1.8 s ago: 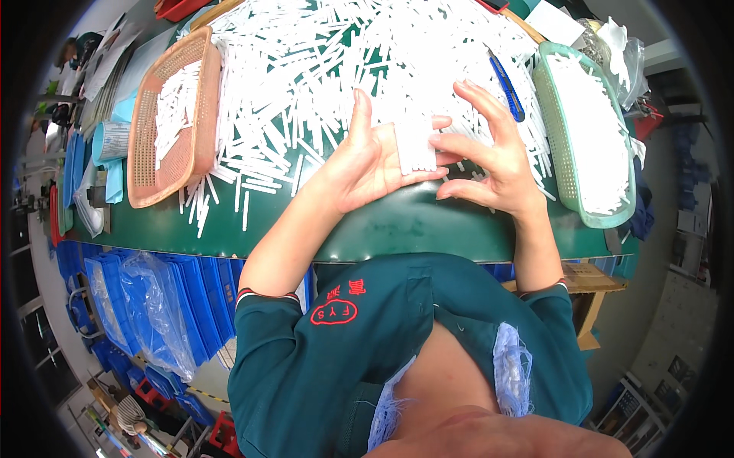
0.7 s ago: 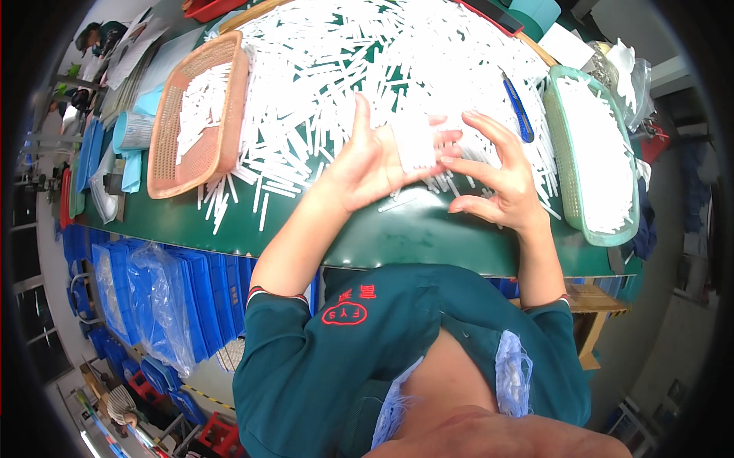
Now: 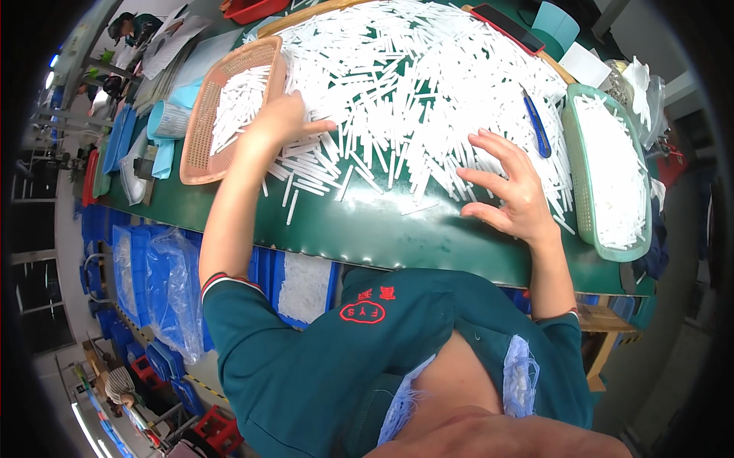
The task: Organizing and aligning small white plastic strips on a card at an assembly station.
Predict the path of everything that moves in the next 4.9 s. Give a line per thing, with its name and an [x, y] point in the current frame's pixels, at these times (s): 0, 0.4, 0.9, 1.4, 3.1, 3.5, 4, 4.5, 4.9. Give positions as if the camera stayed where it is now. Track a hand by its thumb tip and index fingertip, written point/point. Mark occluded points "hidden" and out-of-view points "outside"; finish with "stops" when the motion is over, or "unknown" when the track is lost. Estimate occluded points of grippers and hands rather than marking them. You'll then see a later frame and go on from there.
bunch of white plastic strips: hidden hidden hidden [450, 96] [424, 119] [459, 179] [458, 186] [460, 188] [463, 195]
left hand: [329, 120]/[295, 96] [355, 94]/[322, 83] [403, 61]/[384, 56] [469, 82]/[467, 93] [442, 121]/[445, 112] [458, 174]/[479, 173] [413, 126]/[486, 164] [405, 127]/[484, 161] [413, 131]/[486, 170]
right hand: [467, 211]/[468, 173] [463, 212]/[463, 175] [462, 199]/[462, 172] [465, 185]/[499, 119] [471, 175]/[488, 124] [473, 191]/[471, 137] [471, 199]/[466, 147] [476, 187]/[471, 152] [477, 186]/[475, 169]

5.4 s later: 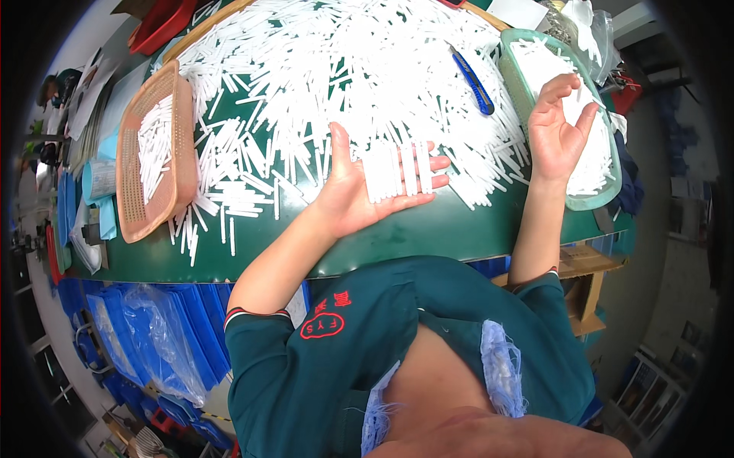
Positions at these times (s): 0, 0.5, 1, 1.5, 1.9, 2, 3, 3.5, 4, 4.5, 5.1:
bunch of white plastic strips: [396, 171] [379, 156] [374, 149] [384, 153] [397, 172] [403, 174] [393, 163] [390, 157] [392, 159] [394, 160] [397, 166]
left hand: [324, 117]/[431, 144] [302, 119]/[417, 123] [297, 117]/[410, 115] [291, 119]/[408, 117] [334, 121]/[428, 148] [337, 121]/[433, 148] [315, 120]/[413, 127] [309, 114]/[417, 126] unknown
right hand: [595, 105]/[574, 80] [405, 236]/[391, 185] [397, 238]/[376, 185] [422, 152]/[425, 137] [397, 171]/[389, 155] [402, 165]/[400, 155] [410, 182]/[390, 120] [609, 116]/[559, 60] [419, 178]/[450, 69] [399, 200]/[396, 110] [391, 200]/[382, 130]

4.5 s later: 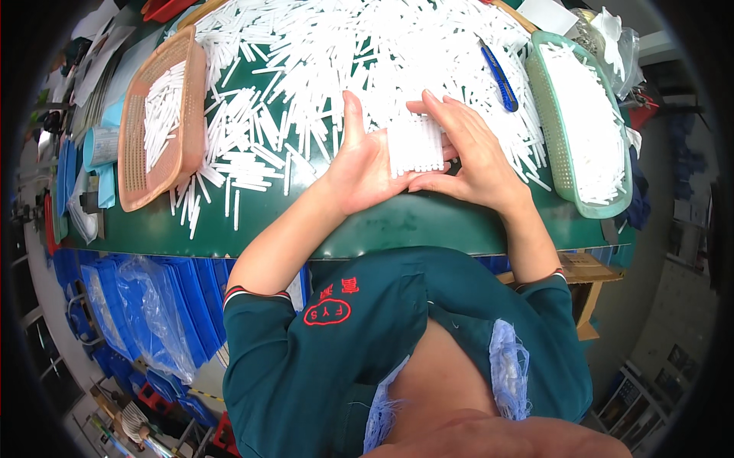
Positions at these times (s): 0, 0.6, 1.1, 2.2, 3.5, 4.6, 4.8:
left hand: [335, 94]/[442, 115] [347, 92]/[441, 120] [314, 86]/[432, 108] stops
right hand: [415, 186]/[424, 94] [408, 186]/[407, 112] [425, 196]/[410, 123] [422, 190]/[408, 129] [451, 177]/[446, 104] [445, 158]/[464, 78] [447, 147]/[459, 80]

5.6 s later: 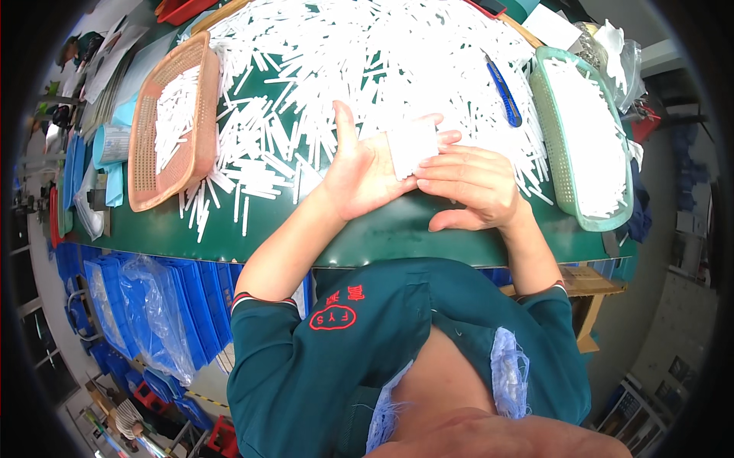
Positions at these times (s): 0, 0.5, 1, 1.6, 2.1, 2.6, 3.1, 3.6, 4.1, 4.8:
bunch of white plastic strips: [413, 148] [413, 154] [408, 150] [401, 145] [406, 142] [405, 146] [408, 145] [406, 144] [139, 117] hidden
right hand: [427, 221]/[429, 182] [435, 187]/[437, 116] [626, 149]/[588, 86] [410, 238]/[396, 184] [416, 231]/[406, 178] [410, 236]/[399, 186] [463, 146]/[478, 105] [478, 123]/[485, 91] [472, 129]/[482, 94] [416, 184]/[426, 122]

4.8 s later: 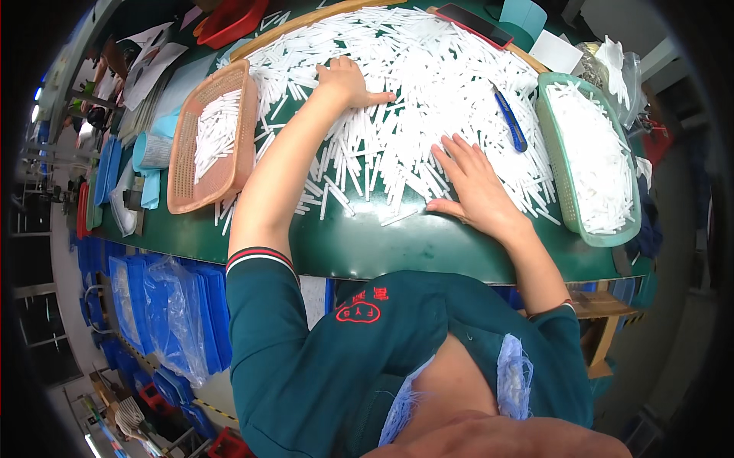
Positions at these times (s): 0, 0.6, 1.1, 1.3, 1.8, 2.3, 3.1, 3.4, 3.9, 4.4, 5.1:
bunch of white plastic strips: hidden hidden hidden hidden hidden hidden [379, 58] [445, 164] [452, 142] [436, 173] [438, 190]
left hand: [387, 100]/[345, 67] [385, 88]/[367, 77] [454, 98]/[451, 70] [437, 98]/[441, 82] [428, 137]/[441, 98] [416, 98]/[412, 87] [400, 68]/[394, 73] [464, 157]/[467, 156] [456, 143]/[461, 143] [443, 160]/[453, 162] [432, 190]/[456, 181]
right hand: [431, 206]/[440, 150] [431, 205]/[438, 150] [476, 149]/[509, 118] [475, 150]/[513, 120] [445, 180]/[482, 126] [448, 170]/[479, 123] [443, 170]/[468, 117] [433, 196]/[453, 123] [436, 188]/[460, 113] [432, 211]/[456, 123] [430, 229]/[439, 137]

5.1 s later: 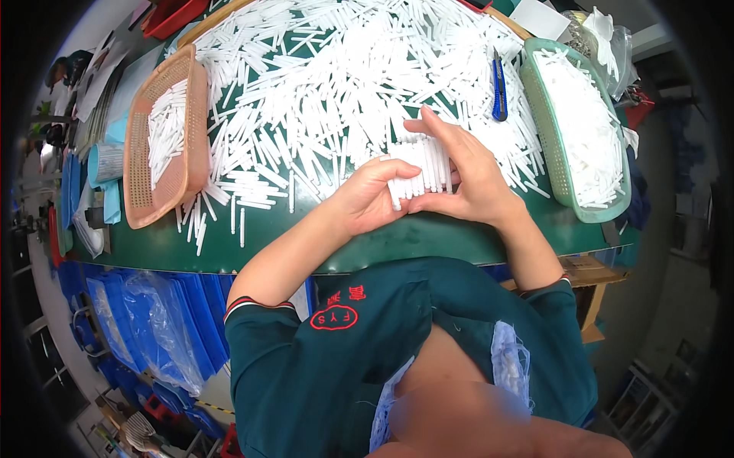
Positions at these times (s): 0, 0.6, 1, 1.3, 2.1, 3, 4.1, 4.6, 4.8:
bunch of white plastic strips: [419, 171] [419, 178] [417, 176] [425, 187] [437, 198] [436, 199] [433, 200] [419, 175] [411, 166]
left hand: [412, 170]/[437, 157] [375, 119]/[442, 140] [365, 116]/[445, 142] [366, 120]/[450, 150] [384, 132]/[468, 173] [395, 134]/[468, 174] [394, 139]/[462, 177] [372, 118]/[445, 149] [357, 110]/[440, 137]
right hand: [414, 215]/[420, 111] [428, 177]/[418, 116] [433, 187]/[420, 116] [425, 175]/[419, 136] [446, 142]/[439, 143] [449, 146]/[451, 143] [443, 166]/[435, 165] [593, 109]/[561, 72] [551, 137]/[497, 71]

